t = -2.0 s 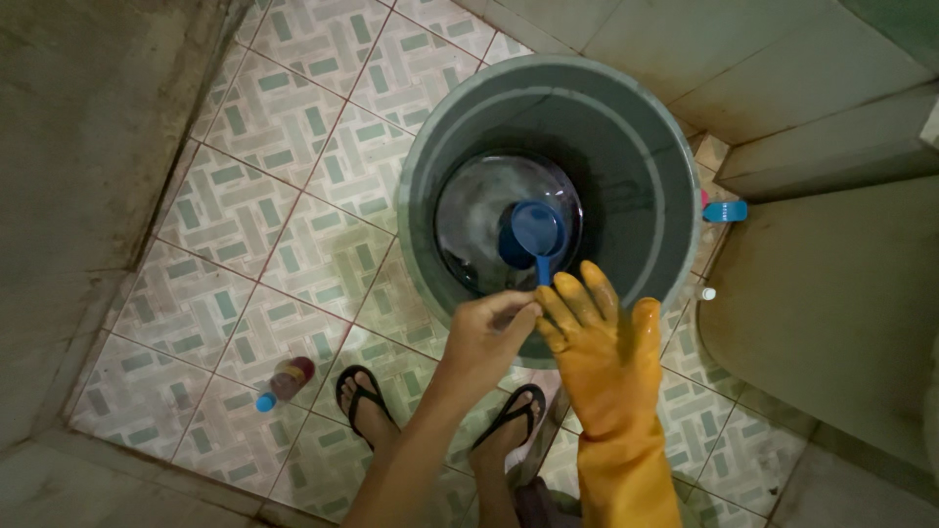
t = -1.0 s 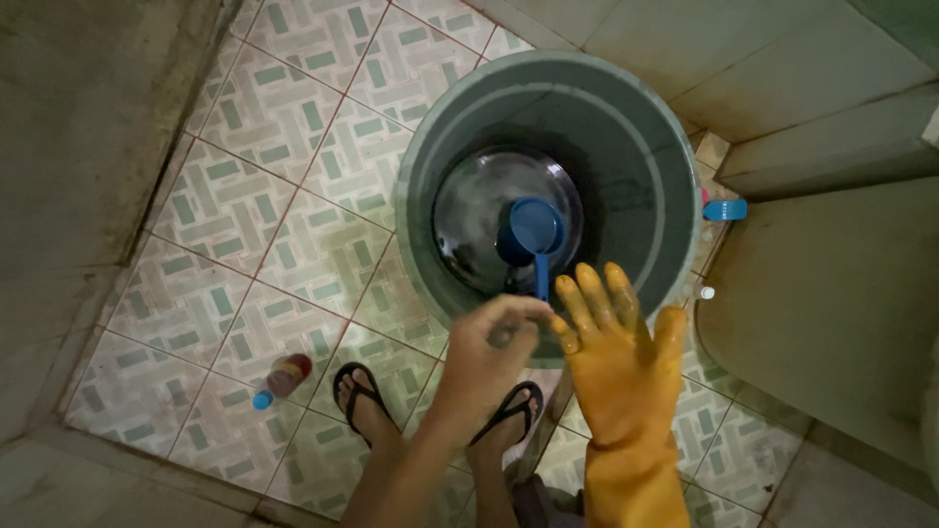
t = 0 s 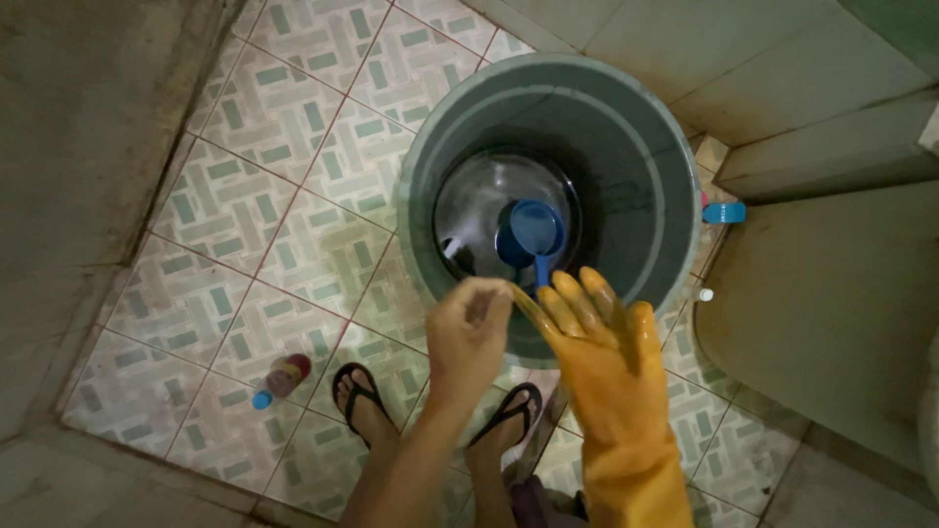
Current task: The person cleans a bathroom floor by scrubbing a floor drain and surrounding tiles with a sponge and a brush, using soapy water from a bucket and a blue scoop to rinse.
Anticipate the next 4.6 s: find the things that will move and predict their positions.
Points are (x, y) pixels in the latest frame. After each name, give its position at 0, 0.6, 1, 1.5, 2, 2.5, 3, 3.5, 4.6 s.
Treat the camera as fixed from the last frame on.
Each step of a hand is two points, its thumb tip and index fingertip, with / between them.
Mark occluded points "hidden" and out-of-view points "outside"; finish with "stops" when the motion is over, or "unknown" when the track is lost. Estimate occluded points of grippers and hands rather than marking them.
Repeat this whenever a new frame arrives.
yellow rubber glove: (619, 399) (622, 403) (614, 409) (616, 416) (624, 415) (608, 415) (618, 413) (618, 411) (622, 449)
left hand: (511, 295)/(516, 296) (558, 309)/(560, 293) (526, 290)/(525, 287) (548, 300)/(552, 282) (564, 307)/(560, 302) (523, 279)/(515, 280) (562, 325)/(560, 301) (568, 326)/(557, 275) outside/(585, 469)
right hand: (647, 307)/(586, 277) (666, 321)/(600, 287) (634, 317)/(576, 289) (647, 337)/(588, 299) (653, 329)/(595, 293) (609, 335)/(567, 292) (667, 332)/(599, 291) (673, 331)/(596, 288) (649, 311)/(592, 301)

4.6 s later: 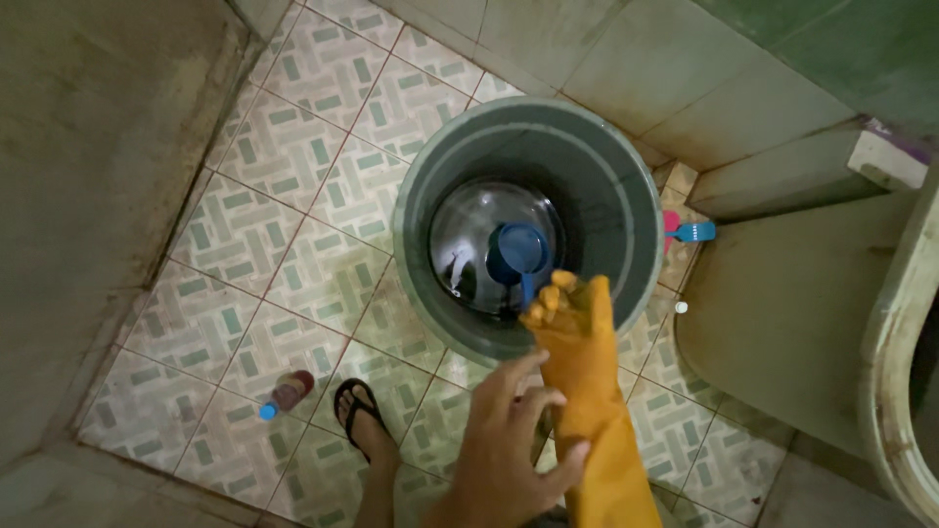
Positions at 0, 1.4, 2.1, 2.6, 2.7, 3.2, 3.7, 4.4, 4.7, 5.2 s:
yellow rubber glove: (590, 396) (559, 354) (513, 344) (519, 374) (539, 372) (576, 368) (552, 323) (467, 282) (549, 277) (633, 301)
left hand: (581, 442)/(553, 395) (553, 372)/(545, 337) (486, 312)/(478, 285) (480, 314)/(469, 296) (505, 343)/(508, 328) (550, 363)/(549, 333) (530, 307)/(519, 281) (456, 249)/(455, 250) (506, 292)/(509, 277) (601, 308)/(599, 290)
right hand: (606, 282)/(561, 277) (523, 294)/(515, 292) (495, 311)/(484, 309) (507, 351)/(501, 327) (515, 346)/(510, 320) (555, 340)/(532, 299) (535, 302)/(531, 278) (685, 373)/(586, 326) (727, 342)/(695, 299) (837, 389)/(844, 361)

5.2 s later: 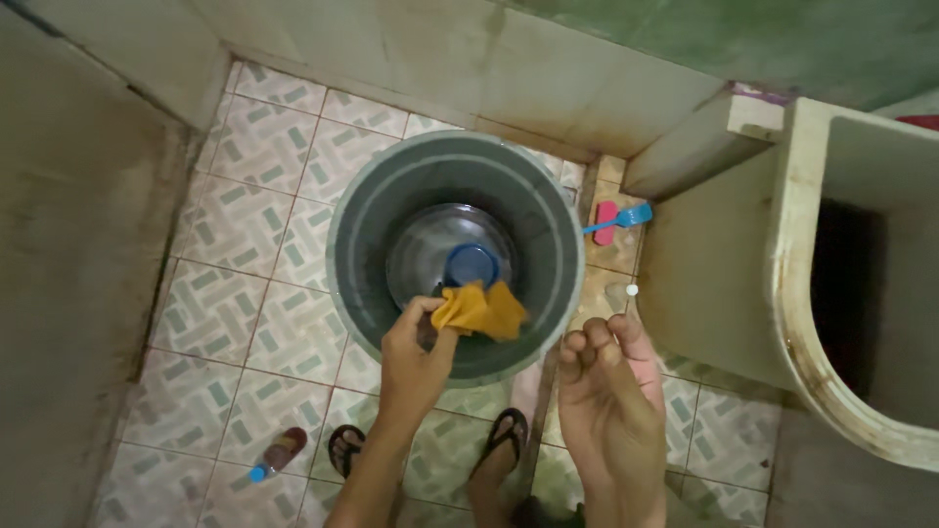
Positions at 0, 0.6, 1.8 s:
yellow rubber glove: (481, 309) (628, 304) (804, 369)
left hand: (452, 322)/(450, 306) (601, 315)/(606, 293) (802, 368)/(785, 337)
right hand: (612, 353)/(614, 328) (806, 408)/(803, 359) (835, 420)/(828, 412)

